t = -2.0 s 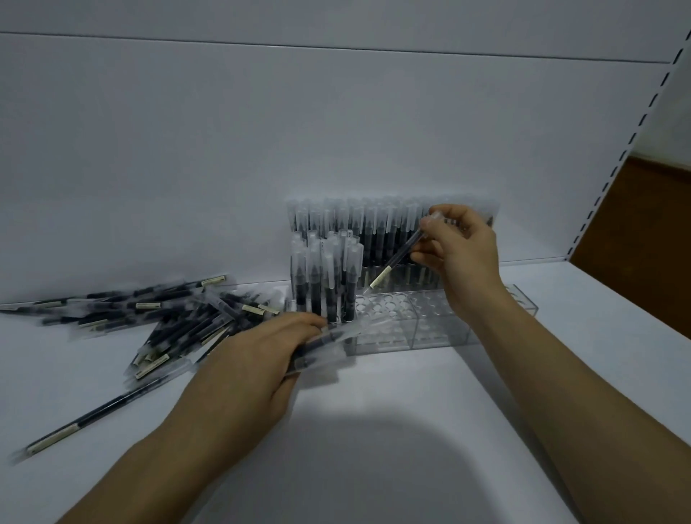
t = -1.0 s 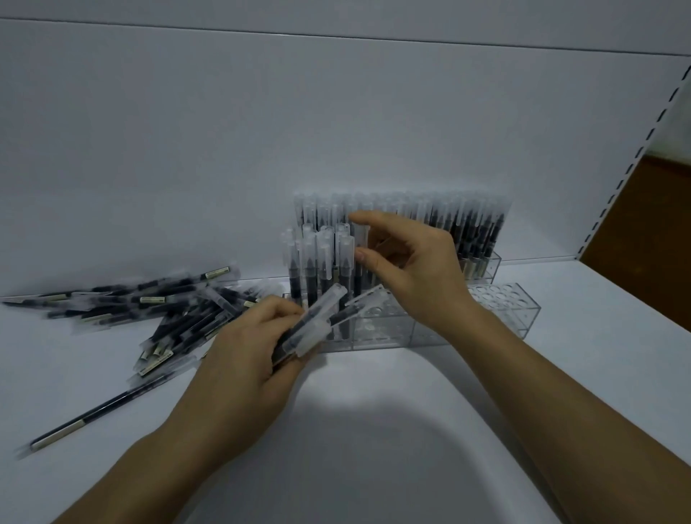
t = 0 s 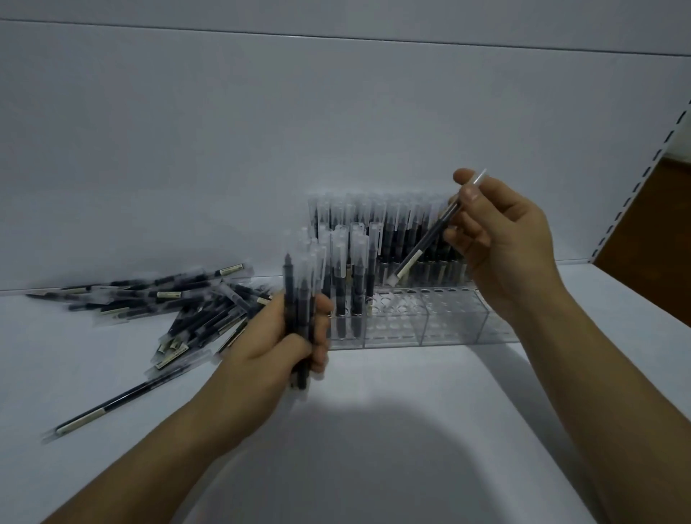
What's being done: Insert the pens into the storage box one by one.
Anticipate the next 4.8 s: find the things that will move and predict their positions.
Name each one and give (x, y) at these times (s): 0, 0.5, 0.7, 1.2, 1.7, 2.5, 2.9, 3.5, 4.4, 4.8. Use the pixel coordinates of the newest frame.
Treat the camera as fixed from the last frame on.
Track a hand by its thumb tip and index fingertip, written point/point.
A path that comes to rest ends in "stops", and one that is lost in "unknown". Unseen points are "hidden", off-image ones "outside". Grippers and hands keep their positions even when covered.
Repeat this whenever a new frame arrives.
small bunch of black pens: (301, 319) (291, 309) (288, 307) (284, 311) (285, 309) (279, 307) stops
black pen with clear cap: (436, 229) (417, 242) (405, 250) (415, 238) (409, 244) (385, 270) stops
black pen with clear cap: hidden (342, 289) (341, 286) (336, 288) (335, 284) (333, 281) (350, 270) (424, 240) (400, 272) (400, 273)
black pen with clear cap: hidden hidden hidden hidden hidden hidden hidden (301, 299) (314, 293) (322, 293)
left hand: (310, 346)/(334, 316) (317, 309)/(325, 305) (314, 305)/(324, 305) (303, 305)/(320, 300) (303, 306)/(318, 297) (300, 300)/(316, 296) (299, 291)/(318, 286) (292, 299)/(309, 281) (297, 298)/(317, 282) (301, 301)/(321, 285)
right hand: (461, 193)/(454, 177) (425, 217)/(440, 207) (403, 231)/(418, 217) (424, 209)/(438, 203) (414, 216)/(427, 203) (407, 230)/(409, 216) (385, 248)/(380, 224) (437, 214)/(440, 187) (401, 252)/(398, 225) (393, 238)/(399, 228)

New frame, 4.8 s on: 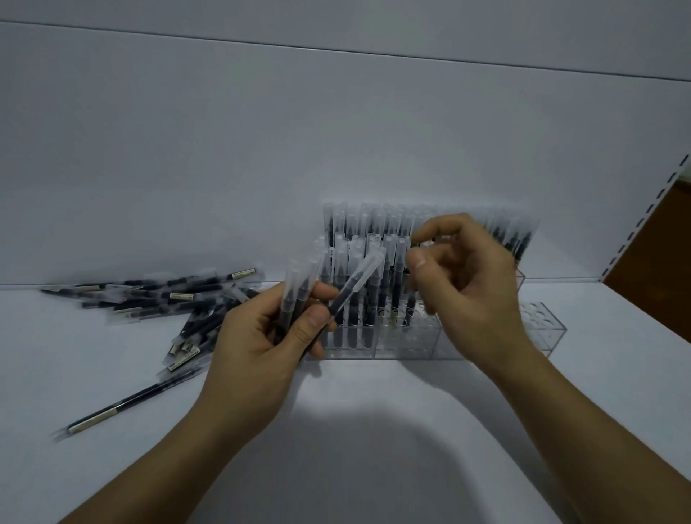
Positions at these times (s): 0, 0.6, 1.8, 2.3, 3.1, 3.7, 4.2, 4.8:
small bunch of black pens: (294, 313) (284, 313) (321, 322) (320, 320) hidden hidden hidden hidden
black pen with clear cap: (338, 303) (397, 281) (435, 272) (430, 282) (429, 289) stops
black pen with clear cap: hidden hidden (344, 312) (345, 313) (408, 266) (411, 270) (395, 282) (390, 289)
black pen with clear cap: hidden hidden (316, 316) (315, 317) (325, 312) (323, 300) (338, 303) (339, 307)
left hand: (319, 310)/(339, 295) (299, 292)/(328, 282) (329, 330)/(341, 315) (330, 329)/(340, 315) (336, 310)/(354, 304) (310, 316)/(325, 301) (326, 327)/(336, 302) (328, 335)/(338, 307)
right hand: (412, 252)/(418, 242) (432, 242)/(429, 217) (444, 247)/(438, 224) (439, 260)/(431, 240) (445, 232)/(464, 212) (427, 242)/(446, 220) (402, 261)/(410, 230) (405, 255)/(400, 247)

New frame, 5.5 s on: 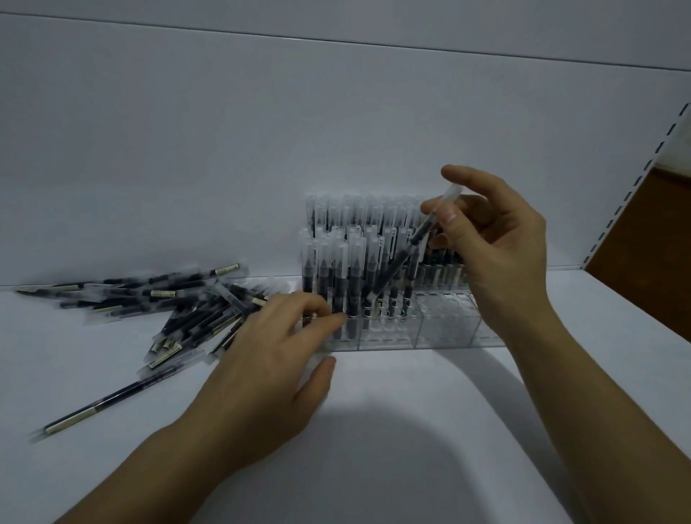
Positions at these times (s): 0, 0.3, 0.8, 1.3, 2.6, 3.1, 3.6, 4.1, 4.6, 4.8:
black pen with clear cap: (411, 246) (412, 246) (399, 262) (385, 275) hidden hidden hidden hidden hidden hidden
black pen with clear cap and cream label: (112, 399) (112, 399) (112, 399) (112, 399) (107, 333) hidden hidden hidden hidden hidden
large bunch of black pens: (191, 318) (191, 318) (191, 318) (191, 318) (191, 318) (202, 315) (219, 309) (211, 310) (201, 302) (222, 290)
left hand: (330, 358)/(342, 320) (348, 377)/(347, 320) (346, 377)/(346, 321) (339, 377)/(345, 319) (139, 320)/(149, 325) (226, 338)/(238, 277) (240, 308)/(267, 264) (245, 273)/(213, 265) (220, 274)/(226, 281) (253, 271)/(245, 269)
right hand: (442, 208)/(447, 175) (427, 219)/(434, 191) (406, 239)/(403, 210) (390, 253)/(388, 226) (284, 362)/(271, 356) (286, 371)/(278, 370) (286, 371)/(278, 373) (287, 372)/(279, 374) (289, 378)/(285, 379) (292, 379)/(289, 385)

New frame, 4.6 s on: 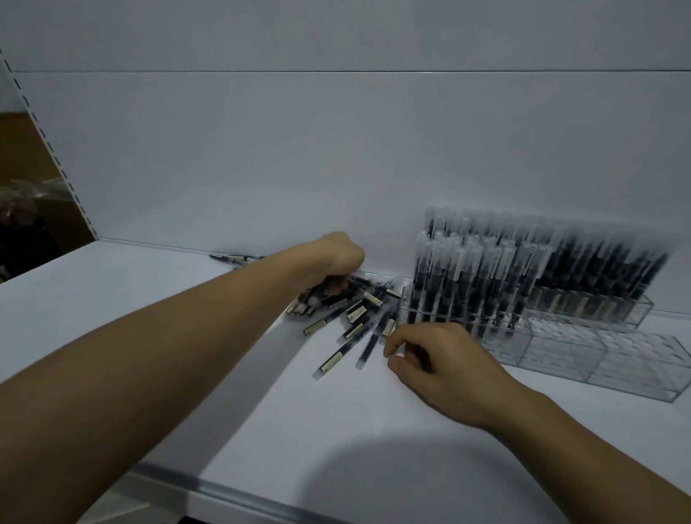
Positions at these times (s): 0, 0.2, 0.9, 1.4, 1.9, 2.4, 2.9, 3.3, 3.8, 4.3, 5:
large bunch of black pens: (327, 284) (343, 278) (345, 244) (323, 288) (329, 283) (341, 206) (370, 265) (380, 276) (369, 276) (409, 297) (407, 289)
black pen with clear cap: hidden hidden hidden hidden hidden hidden (399, 271) (414, 286) (522, 261) (546, 258) (530, 271)
left hand: (345, 263)/(349, 271) (371, 266)/(364, 264) (386, 232)/(363, 238) (357, 300)/(340, 271) (339, 303)/(336, 288) (369, 194)/(374, 190) (392, 245)/(408, 237) (411, 267)/(426, 247) (397, 267)/(406, 256) (430, 319)/(432, 317) (432, 309)/(432, 299)
right hand: (392, 359)/(388, 359) (394, 361)/(391, 365) (393, 361)/(389, 363) (393, 362)/(389, 364) (392, 359)/(388, 363) (399, 342)/(393, 347) (405, 312)/(413, 301) (420, 316)/(440, 293) (484, 284)/(528, 201) (538, 253)/(539, 235) (534, 252)/(554, 218)

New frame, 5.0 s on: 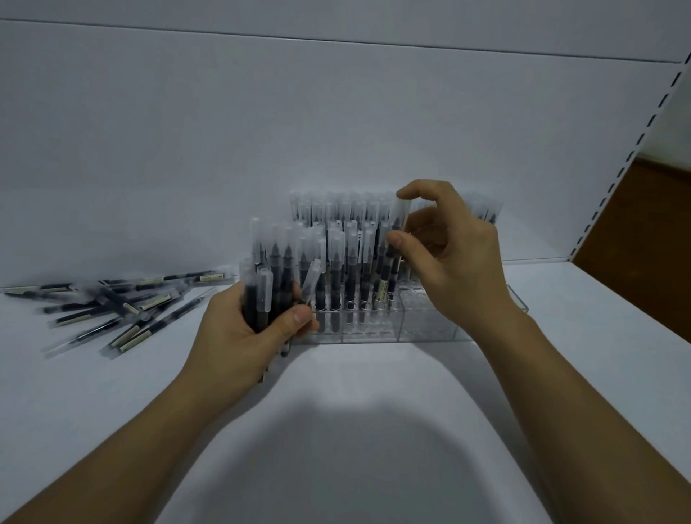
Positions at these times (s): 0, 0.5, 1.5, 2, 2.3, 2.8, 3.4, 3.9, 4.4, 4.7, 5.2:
black pen with clear cap: (391, 251) (382, 271) hidden hidden hidden hidden hidden hidden hidden hidden hidden
black pen with clear cap: (301, 308) (300, 317) (358, 278) (417, 236) (412, 237) (400, 262) (393, 267) hidden hidden hidden hidden
black pen with clear cap: hidden hidden hidden (323, 284) (322, 283) (324, 282) (322, 286) (346, 269) (375, 251) (365, 260) (349, 276)
left hand: (301, 310)/(302, 297) (296, 300)/(294, 292) (306, 304)/(303, 298) (311, 314)/(299, 309) (310, 309)/(299, 304) (310, 308)/(302, 304) (311, 313)/(302, 306) (304, 300)/(308, 300) (298, 300)/(301, 294) stops
right hand: (392, 231)/(403, 195) (382, 245)/(387, 223) (382, 236)/(389, 210) (438, 206)/(444, 182) (431, 208)/(436, 185) (410, 234)/(408, 214) (394, 231)/(403, 218) (368, 243)/(379, 210) (389, 229)/(402, 187) (372, 242)/(388, 207) (354, 259)/(360, 224)

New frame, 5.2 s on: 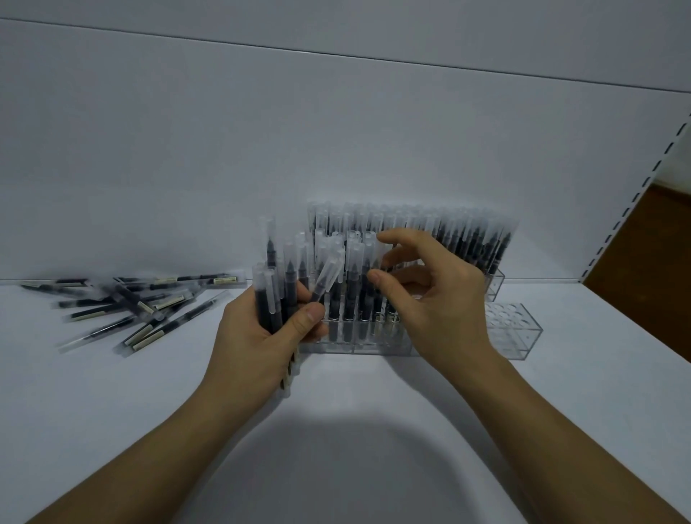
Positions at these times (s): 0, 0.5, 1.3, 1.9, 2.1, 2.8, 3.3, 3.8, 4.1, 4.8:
black pen with clear cap: (311, 305) (322, 311) (417, 259) (396, 274) (392, 280) hidden hidden hidden hidden hidden
black pen with clear cap: hidden hidden (313, 312) (324, 311) (322, 309) (330, 310) (380, 290) (426, 262) (424, 264) (408, 283)
left hand: (316, 308)/(309, 300) (321, 307)/(317, 311) (321, 304)/(327, 288) (319, 305)/(323, 296) (314, 302)/(322, 294) (323, 308)/(328, 298) (327, 310)/(334, 292) (328, 305)/(310, 299) (327, 308)/(312, 302) (319, 305)/(320, 296)
right hand: (373, 271)/(381, 237) (358, 282)/(371, 246) (445, 227)/(456, 207) (412, 249)/(415, 222) (401, 257)/(405, 229) (383, 264)/(389, 241) (413, 244)/(425, 220) (449, 228)/(459, 211) (440, 234)/(446, 213) (412, 257)/(417, 232)

